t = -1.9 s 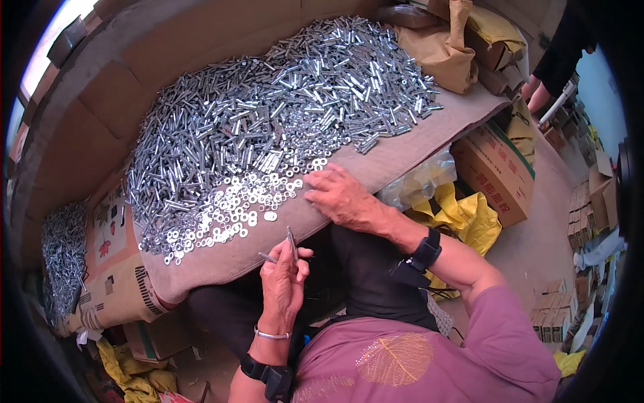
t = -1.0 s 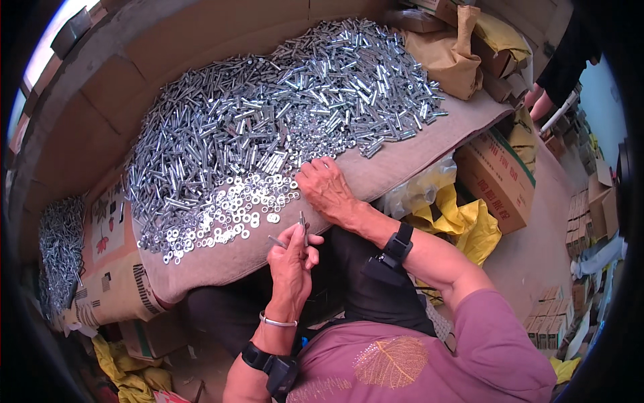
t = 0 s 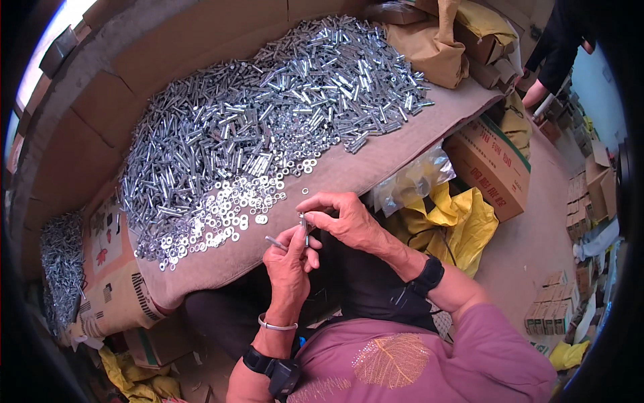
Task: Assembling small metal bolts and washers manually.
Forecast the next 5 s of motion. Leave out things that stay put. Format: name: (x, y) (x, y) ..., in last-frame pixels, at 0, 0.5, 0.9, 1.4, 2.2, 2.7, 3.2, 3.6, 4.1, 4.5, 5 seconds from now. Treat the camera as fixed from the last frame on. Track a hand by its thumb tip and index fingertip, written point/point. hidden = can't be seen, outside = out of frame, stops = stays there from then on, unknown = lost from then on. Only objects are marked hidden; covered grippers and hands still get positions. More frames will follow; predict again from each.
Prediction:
steel bolt with sleeve: (304, 230) (291, 218) (304, 224) (301, 242) hidden hidden hidden hidden hidden hidden hidden
steel bolt: (276, 243) (266, 235) (274, 239) (273, 259) (270, 265) (266, 246) (276, 248) (295, 247) (300, 251) (285, 252) (276, 263)
metal expansion sleeve: hidden hidden hidden hidden hidden hidden hidden (303, 204) (301, 238) hidden hidden
left hand: (299, 229)/(307, 228) (285, 221)/(296, 220) (294, 228)/(306, 228) (298, 250)/(302, 248) (277, 260)/(278, 255) (259, 256)/(265, 246) (270, 256)/(274, 249) (288, 255)/(292, 247) (290, 252)/(298, 244) (278, 260)/(286, 250) (270, 265)/(277, 256)
right hand: (310, 215)/(303, 209) (300, 173)/(301, 168) (310, 212)/(303, 204) (305, 233)/(306, 230) (273, 268)/(270, 256) (266, 206)/(265, 198) (276, 168)/(276, 166) (306, 204)/(300, 190) (309, 235)/(304, 222) (290, 231)/(281, 219) (302, 212)/(294, 204)

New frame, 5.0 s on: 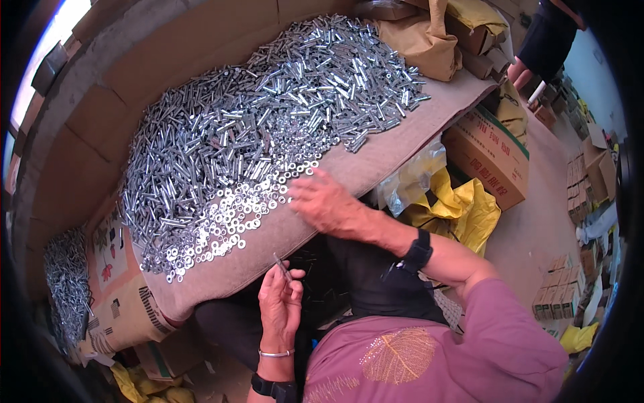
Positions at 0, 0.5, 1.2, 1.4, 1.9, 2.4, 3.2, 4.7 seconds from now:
steel bolt: (283, 268) (306, 236) (304, 229) (304, 222) (315, 218) (302, 220) (305, 230) (315, 261)
left hand: (277, 270)/(283, 261) (300, 236)/(307, 235) (296, 231)/(305, 229) (296, 223)/(305, 220) (308, 217)/(317, 215) (296, 224)/(303, 220) (295, 234)/(309, 233) (305, 266)/(317, 267)
right hand: (305, 215)/(297, 208) (330, 194)/(327, 185) (307, 194)/(306, 192) (303, 191)/(302, 190) (317, 204)/(321, 199) (313, 190)/(313, 185) (311, 212)/(306, 209) (322, 249)/(310, 244)

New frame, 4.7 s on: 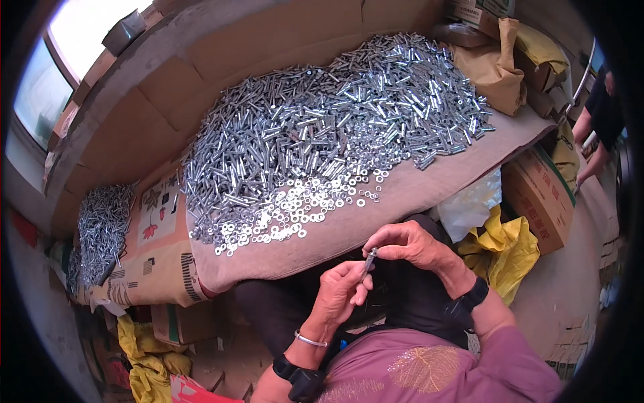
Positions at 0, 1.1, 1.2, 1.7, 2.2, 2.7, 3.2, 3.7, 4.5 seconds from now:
steel bolt: (369, 262) (362, 251) (360, 250) (346, 265) hidden hidden hidden hidden hidden
bunch of steel bolts: hidden hidden hidden hidden hidden hidden (264, 183) (299, 172) (308, 177)
left hand: (359, 265)/(369, 268) (357, 259)/(362, 255) (358, 258)/(362, 253) (310, 242)/(307, 232) (230, 209)/(229, 190) (230, 202)/(227, 191) (250, 163)/(260, 171) (280, 156)/(296, 161) (302, 162)/(317, 164)
right hand: (380, 252)/(369, 246) (366, 242)/(367, 242) (361, 237)/(362, 240) (367, 258)/(358, 253) (362, 263)/(353, 259) (359, 263)/(350, 261) (364, 245)/(353, 242) (339, 199)/(333, 193) (353, 185)/(349, 188)

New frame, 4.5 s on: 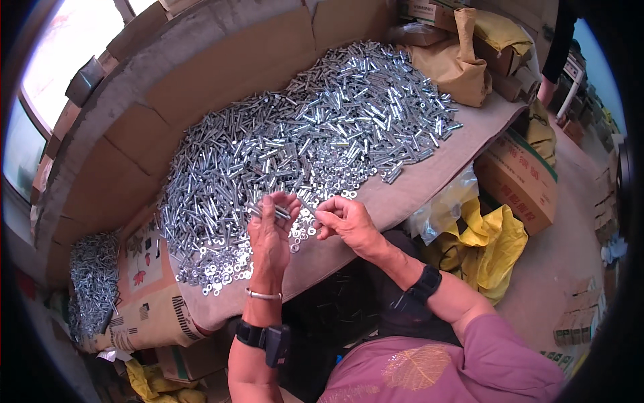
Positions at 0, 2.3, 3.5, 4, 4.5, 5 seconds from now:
bunch of steel bolts: (274, 212) hidden hidden hidden (346, 309) (294, 329)
left hand: (265, 199)/(282, 197) (355, 284)/(352, 276) (378, 281)/(382, 266) (366, 276)/(370, 273) (355, 304)/(361, 299) (299, 327)/(309, 317)
right hand: (319, 212)/(316, 215) (336, 277)/(332, 265) (356, 291)/(353, 282) (377, 272)/(377, 267) (353, 290)/(352, 288) (296, 302)/(288, 288)

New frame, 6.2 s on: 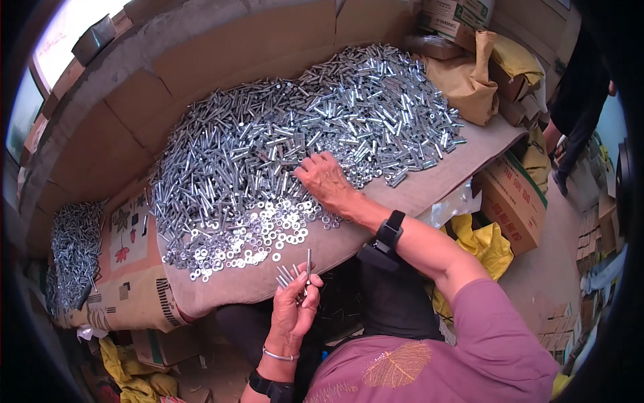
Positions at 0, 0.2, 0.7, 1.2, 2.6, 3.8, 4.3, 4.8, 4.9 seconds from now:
bunch of steel bolts: (289, 277) (285, 279) (303, 282) (311, 285) (306, 271) (314, 261) (307, 250) (314, 257) (316, 258)
steel bolt: (309, 264) (303, 265) (326, 267) (337, 272) (327, 258) (335, 249) (326, 238) (334, 248) (336, 250)
metal expansion sleeve: hidden hidden (354, 231) (363, 247) hidden hidden hidden hidden hidden
left hand: (300, 277)/(308, 265) (299, 275)/(303, 266) (324, 279)/(322, 267) (332, 282)/(333, 273) (322, 262)/(327, 260) (331, 251)/(337, 249) (319, 240)/(326, 241) (332, 240)/(336, 241) (327, 243)/(332, 243)
right hand: (306, 177)/(306, 177) (304, 176)/(303, 170) (356, 233)/(351, 225) (370, 252)/(363, 243) (336, 225)/(338, 221) (348, 232)/(344, 225) (340, 189)/(339, 189) (347, 235)/(351, 227) (341, 233)/(347, 227)

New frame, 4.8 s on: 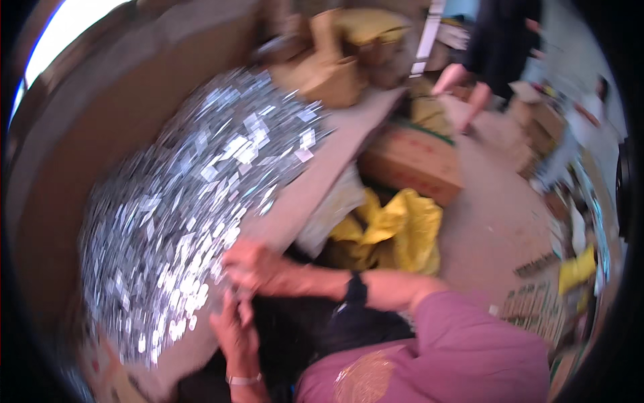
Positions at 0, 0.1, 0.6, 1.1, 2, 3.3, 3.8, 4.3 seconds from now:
bunch of steel bolts: (219, 315) (220, 316) (226, 322) (230, 332) hidden hidden hidden hidden
steel bolt: (232, 300) (234, 301) (244, 311) hidden hidden hidden hidden hidden
left hand: (227, 293)/(232, 291) (225, 297)/(230, 295) (239, 311)/(247, 310) (244, 323)/(248, 323) (235, 318)/(242, 318) (253, 332)/(264, 324) (257, 321)/(270, 314) (258, 328)/(261, 320)
right hand: (239, 282)/(238, 273) (231, 284)/(233, 276) (244, 294)/(237, 288) (235, 304)/(250, 292) (235, 304)/(233, 295) (251, 322)/(251, 325) (258, 310)/(259, 314) (258, 302)/(255, 289)

